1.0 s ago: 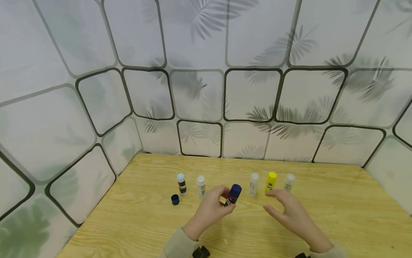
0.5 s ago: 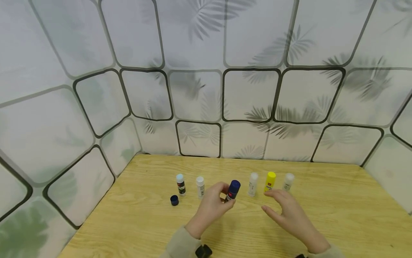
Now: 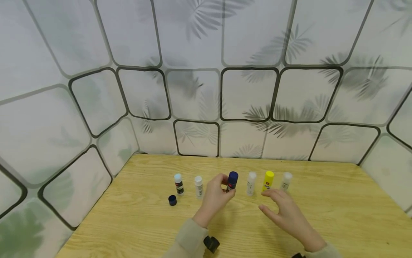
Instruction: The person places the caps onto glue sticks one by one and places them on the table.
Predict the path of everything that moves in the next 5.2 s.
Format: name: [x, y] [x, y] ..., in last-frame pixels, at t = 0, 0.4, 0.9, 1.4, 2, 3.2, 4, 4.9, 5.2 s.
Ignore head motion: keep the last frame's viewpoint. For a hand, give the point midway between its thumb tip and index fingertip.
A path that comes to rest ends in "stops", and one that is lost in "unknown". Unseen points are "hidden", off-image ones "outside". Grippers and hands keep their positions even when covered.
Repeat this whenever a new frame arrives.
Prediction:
left hand: [234, 185] [239, 180] [240, 180] [236, 184] [236, 186] [237, 184] [237, 184] [231, 193] [229, 200]

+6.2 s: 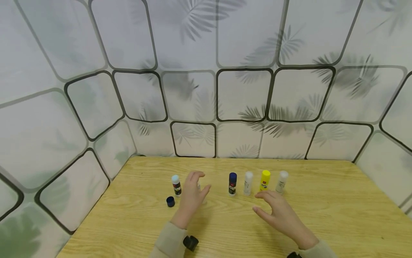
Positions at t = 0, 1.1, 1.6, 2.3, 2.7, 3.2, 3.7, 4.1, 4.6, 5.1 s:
white glue stick: hidden [196, 186] [196, 186] [196, 186] [196, 184] [199, 178] [201, 178] [202, 177] [198, 177] [195, 176]
left hand: [208, 180] [199, 180] [199, 183] [198, 186] [199, 184] [201, 178] [204, 178] [205, 177] [201, 176] [198, 176]
right hand: [253, 202] [253, 202] [253, 203] [253, 203] [253, 203] [253, 203] [250, 202] [241, 201] [220, 195] [206, 189]

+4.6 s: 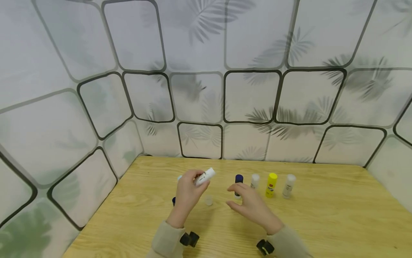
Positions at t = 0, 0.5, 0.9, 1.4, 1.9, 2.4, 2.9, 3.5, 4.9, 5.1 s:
white glue stick: [204, 178] [201, 177] [201, 176] [202, 177] [202, 177] [202, 177] [203, 177] [205, 178] [212, 184] [213, 184]
clear plastic cap: [209, 201] [209, 201] [209, 201] [209, 201] [209, 201] [210, 202] [212, 203] [220, 187] [226, 179] [227, 179]
left hand: [207, 177] [205, 176] [204, 176] [204, 177] [204, 177] [205, 177] [205, 177] [207, 180] [214, 185] [215, 185]
right hand: [226, 197] [212, 191] [206, 190] [205, 196] [206, 202] [209, 205] [210, 205] [216, 187] [224, 180] [225, 180]

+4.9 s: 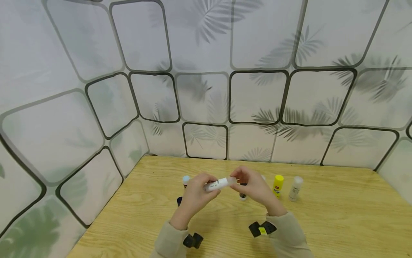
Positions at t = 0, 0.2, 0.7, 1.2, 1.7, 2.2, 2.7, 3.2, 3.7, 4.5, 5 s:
white glue stick: [217, 185] [218, 185] [219, 186] [219, 186] [220, 186] [218, 186] [220, 186] [225, 189] [227, 191] [222, 185] [221, 185]
left hand: [219, 186] [220, 186] [221, 188] [221, 187] [221, 188] [221, 187] [222, 187] [226, 190] [229, 193] [223, 189] [223, 188]
right hand: [229, 181] [230, 181] [229, 181] [231, 181] [230, 182] [229, 182] [230, 182] [232, 181] [233, 180] [255, 186] [258, 195]

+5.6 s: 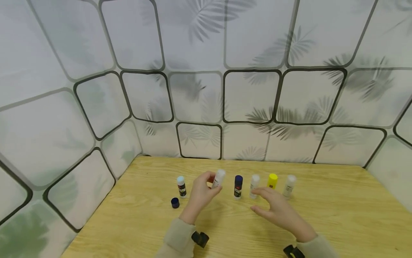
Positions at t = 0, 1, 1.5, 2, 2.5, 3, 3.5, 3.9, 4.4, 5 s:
left hand: [221, 181] [223, 183] [221, 186] [221, 187] [220, 188] [220, 189] [219, 188] [217, 185] [211, 190] [199, 179]

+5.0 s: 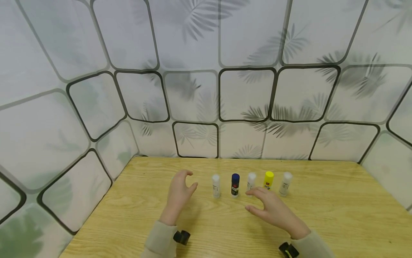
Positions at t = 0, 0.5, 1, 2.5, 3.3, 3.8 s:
uncapped dark glue stick with pale blue tip: [179, 187] [179, 187] [179, 186] [180, 185] [185, 181] [185, 184]
left hand: [195, 178] [183, 176] [181, 180] [182, 185] stops
right hand: [245, 199] [244, 200] [243, 201] [243, 202] [241, 202] [229, 203]

